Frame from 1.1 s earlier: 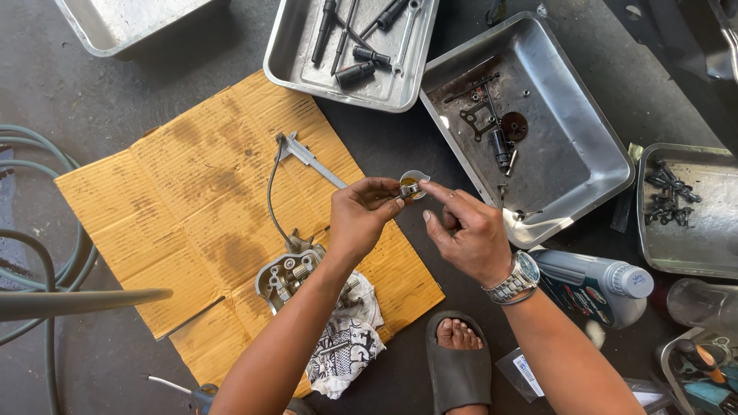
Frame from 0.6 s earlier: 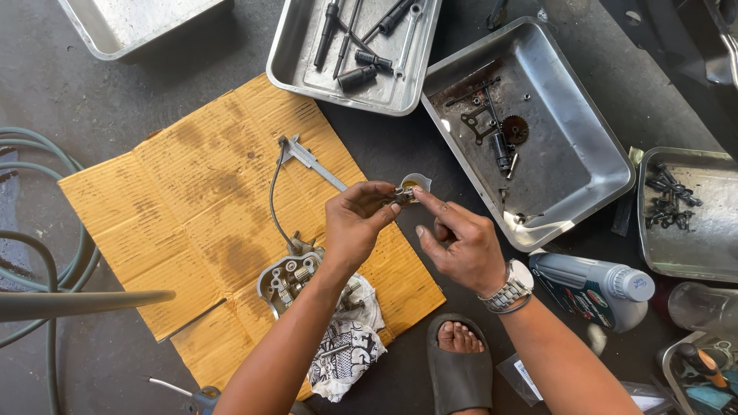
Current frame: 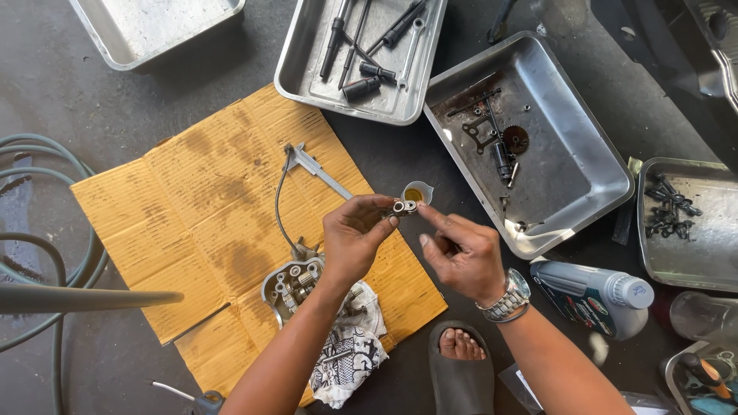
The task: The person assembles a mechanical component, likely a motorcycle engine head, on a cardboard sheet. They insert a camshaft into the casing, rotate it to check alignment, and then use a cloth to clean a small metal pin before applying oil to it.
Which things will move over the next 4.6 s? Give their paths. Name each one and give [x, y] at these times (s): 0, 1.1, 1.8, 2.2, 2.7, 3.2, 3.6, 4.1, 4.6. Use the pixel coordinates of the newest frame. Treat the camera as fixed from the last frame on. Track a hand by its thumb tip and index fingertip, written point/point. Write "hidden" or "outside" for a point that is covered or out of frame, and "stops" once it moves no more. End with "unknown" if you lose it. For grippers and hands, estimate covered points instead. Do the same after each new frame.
small metal rocker arm: [401, 207] [235, 374] outside outside [236, 409] [248, 403] [256, 397] [259, 397] [270, 396]
left hand: [400, 221]/[393, 200] [214, 395]/[217, 378] outside outside outside/[208, 409] [239, 408]/[228, 386] outside/[229, 383] outside/[231, 388] [244, 409]/[251, 391]
right hand: [430, 231]/[422, 204] [271, 366]/[266, 355] outside outside/[218, 392] outside/[256, 396] outside/[268, 397] [285, 395]/[287, 395] [289, 392]/[289, 392] [294, 401]/[295, 387]

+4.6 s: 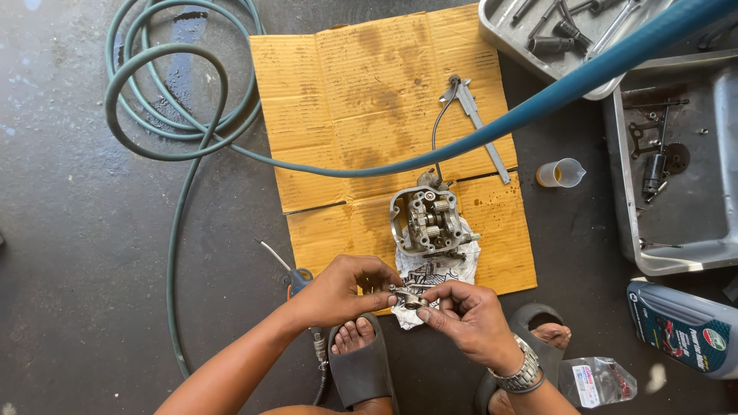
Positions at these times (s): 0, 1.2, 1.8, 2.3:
small metal rocker arm: [408, 297] [436, 205] stops
left hand: [396, 298]/[399, 286] [435, 189]/[441, 196] [441, 194]/[446, 189] [435, 193]/[426, 184]
right hand: [421, 311]/[422, 300] [439, 220]/[445, 217] stops

